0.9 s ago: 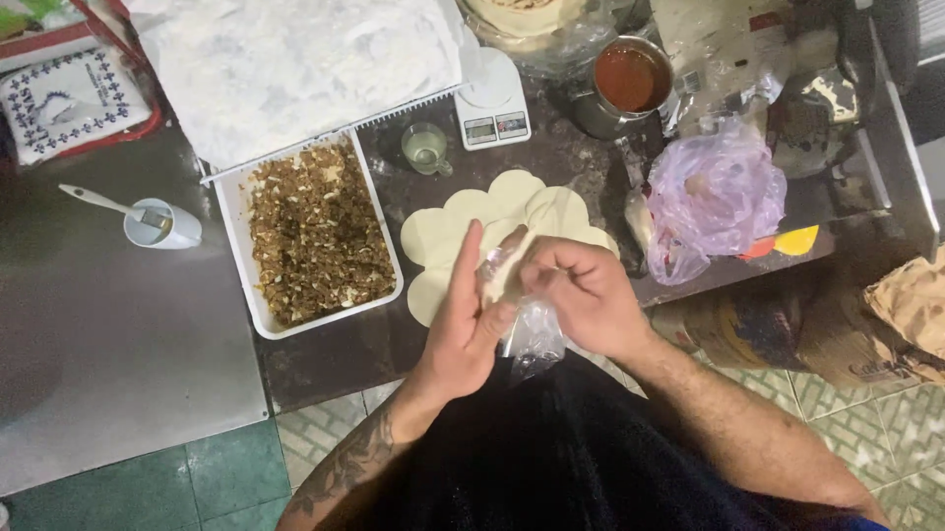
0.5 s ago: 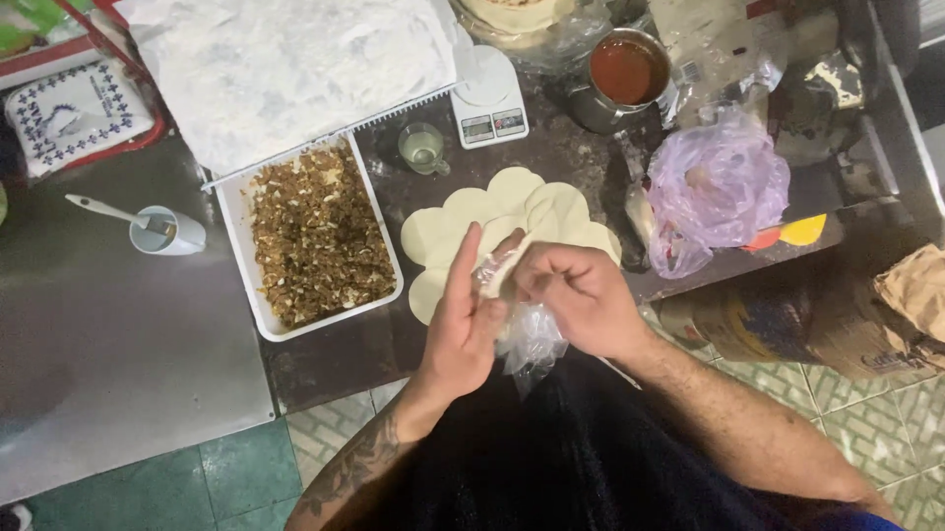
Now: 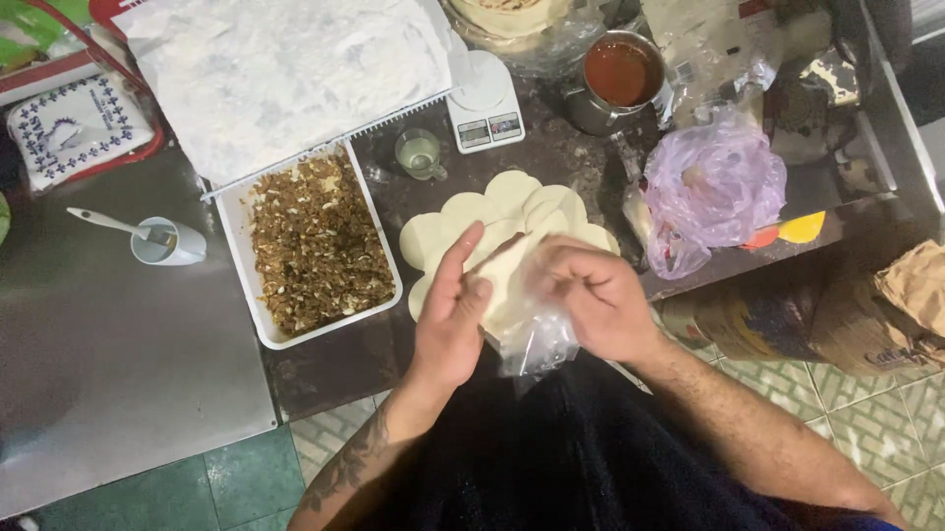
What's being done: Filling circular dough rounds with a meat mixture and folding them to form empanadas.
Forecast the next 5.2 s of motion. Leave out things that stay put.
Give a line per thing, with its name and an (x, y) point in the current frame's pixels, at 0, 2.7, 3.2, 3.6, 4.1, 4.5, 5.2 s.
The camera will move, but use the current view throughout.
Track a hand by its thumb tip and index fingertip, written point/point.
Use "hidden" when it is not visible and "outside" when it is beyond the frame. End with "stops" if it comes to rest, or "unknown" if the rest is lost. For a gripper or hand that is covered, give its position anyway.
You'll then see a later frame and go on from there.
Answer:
round dough disc for an empanada: (509, 280) (663, 383) (602, 283) (570, 262) stops
misshapen dough disc on plastic film: (493, 280) hidden outside outside outside outside (500, 367)
clear plastic separator sheet: (537, 336) (709, 493) (622, 422) outside hidden hidden hidden
purple plastic bag: (712, 189) (712, 189) (712, 189) (712, 189) (712, 189) (712, 189) (716, 219)
right hand: (558, 282)/(545, 295) (730, 445)/(727, 443) (642, 363)/(638, 346) outside/(404, 526) outside outside (670, 203)/(675, 185)

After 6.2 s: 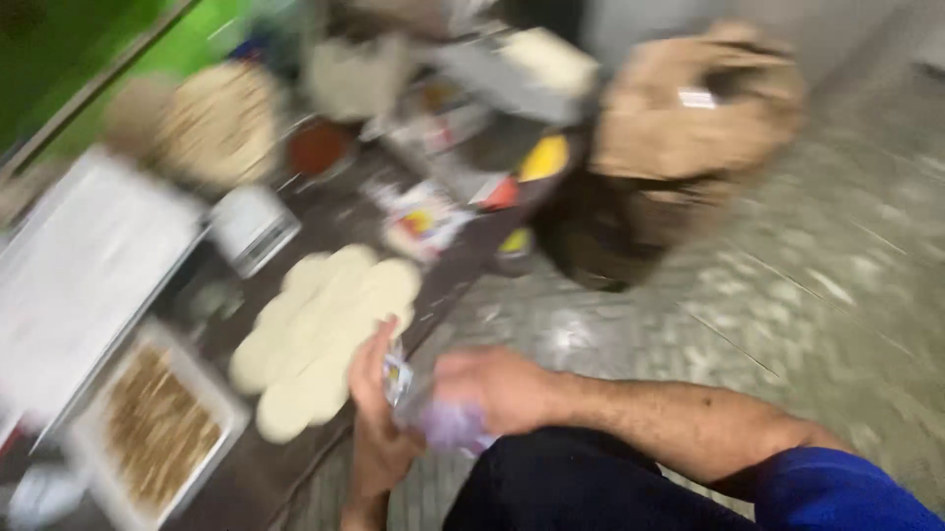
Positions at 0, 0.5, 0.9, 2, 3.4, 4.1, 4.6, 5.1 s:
purple plastic bag: (450, 423) (939, 423) outside outside outside outside outside outside
left hand: (433, 426)/(389, 340) (847, 395)/(842, 350) outside outside outside outside outside outside
right hand: (471, 423)/(430, 407) outside outside outside outside outside outside outside

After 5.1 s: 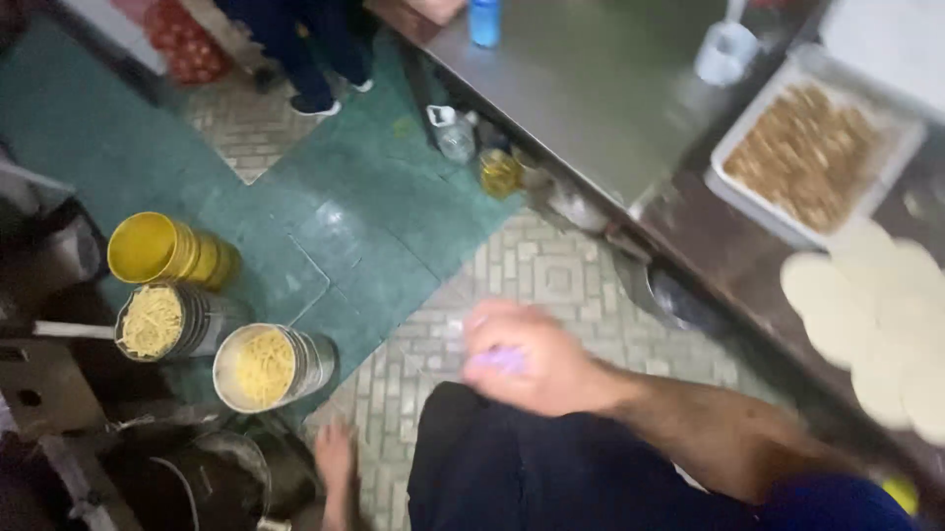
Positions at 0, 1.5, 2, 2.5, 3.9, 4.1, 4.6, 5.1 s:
round dough disc for an empanada: (944, 413) (944, 413) (944, 413) (944, 413) outside (922, 309) (758, 115) (740, 78)
right hand: (474, 382)/(476, 370) (482, 99)/(484, 92) (558, 419)/(557, 441) (756, 470)/(753, 484) outside (930, 321)/(925, 307) (857, 212)/(849, 217) (796, 207)/(784, 220)

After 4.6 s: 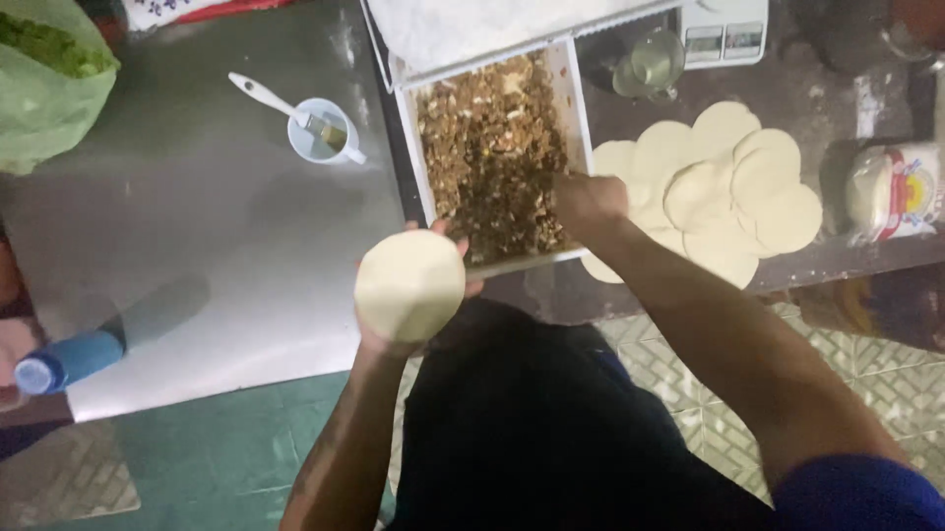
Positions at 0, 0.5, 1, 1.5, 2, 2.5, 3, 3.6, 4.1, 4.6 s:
round dough disc for an empanada: (411, 285) (354, 290) (471, 198) (464, 183) (464, 191) (449, 192) (443, 181) (446, 189) stops
metal filling spoon: hidden (508, 227) (510, 192) (485, 192) (488, 187) (473, 208) (475, 225) (490, 233) (488, 255) (539, 216)
left hand: (358, 251)/(419, 220) (291, 261)/(364, 226) (426, 171)/(475, 166) (420, 154)/(472, 130) (413, 154)/(471, 127) (401, 157)/(461, 134) (389, 155)/(450, 126) (393, 163)/(460, 126) (390, 167)/(460, 133) (393, 170)/(468, 145)
right hand: (571, 194)/(569, 189) (523, 220)/(526, 229) (530, 224)/(524, 217) (521, 245)/(502, 206) (515, 231)/(495, 199) (520, 256)/(496, 219) (514, 273)/(498, 244) (523, 272)/(508, 244) (536, 275)/(516, 272) (566, 272)/(553, 238)

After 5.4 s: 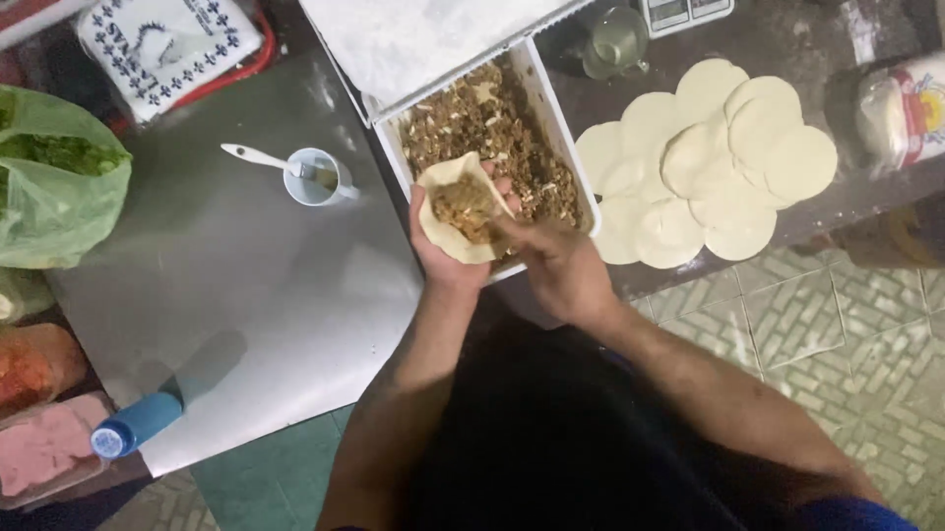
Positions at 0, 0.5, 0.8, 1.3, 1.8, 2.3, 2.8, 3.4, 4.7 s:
round dough disc for an empanada: (462, 208) (369, 263) (349, 283) (371, 274) (431, 242) (431, 214) (434, 217) (512, 225) (639, 353)
metal filling spoon: (487, 215) (480, 269) (476, 258) (487, 265) (455, 260) (486, 255) (505, 248) (578, 247) hidden
left hand: (408, 193)/(471, 163) (314, 254)/(363, 218) (295, 283)/(341, 244) (317, 265)/(370, 228) (389, 222)/(430, 191) (389, 201)/(438, 169) (388, 204)/(438, 169) (484, 241)/(482, 207) (643, 367)/(639, 309)
right hand: (529, 252)/(515, 229) (498, 285)/(496, 281) (504, 279)/(505, 267) (514, 268)/(506, 269) (488, 294)/(470, 265) (523, 282)/(499, 256) (545, 276)/(529, 251) (559, 300)/(567, 273) (681, 408)/(700, 363)

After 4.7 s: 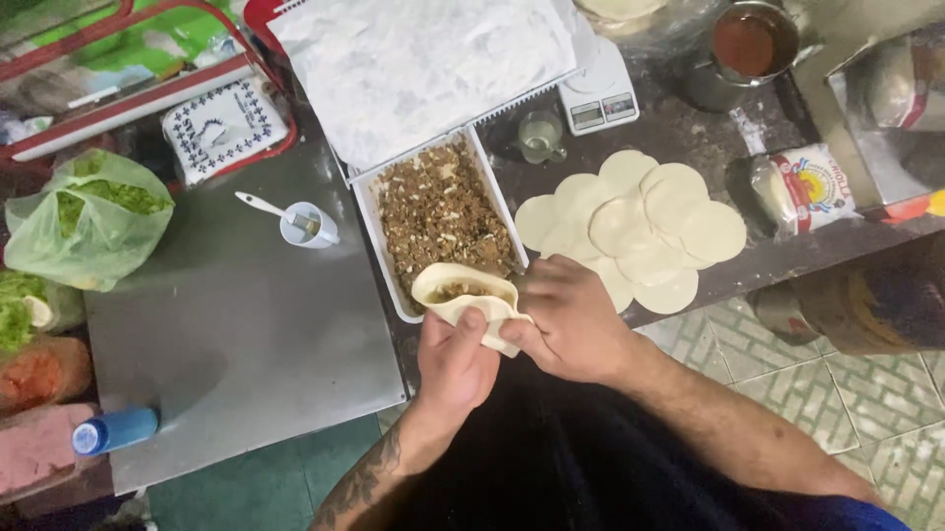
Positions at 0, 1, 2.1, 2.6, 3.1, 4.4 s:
round dough disc for an empanada: (470, 302) (464, 340) (469, 369) (437, 310) (416, 294) (398, 306)
metal filling spoon: hidden (590, 338) (503, 305) hidden hidden hidden
left hand: (468, 310)/(481, 277) (449, 363)/(473, 338) (467, 370)/(471, 321) (453, 352)/(430, 277) (441, 333)/(409, 274) (447, 351)/(391, 283)
right hand: (492, 339)/(522, 317) (491, 404)/(510, 377) (476, 361)/(495, 346) (481, 343)/(469, 260) (473, 338)/(452, 260) (466, 351)/(464, 335)

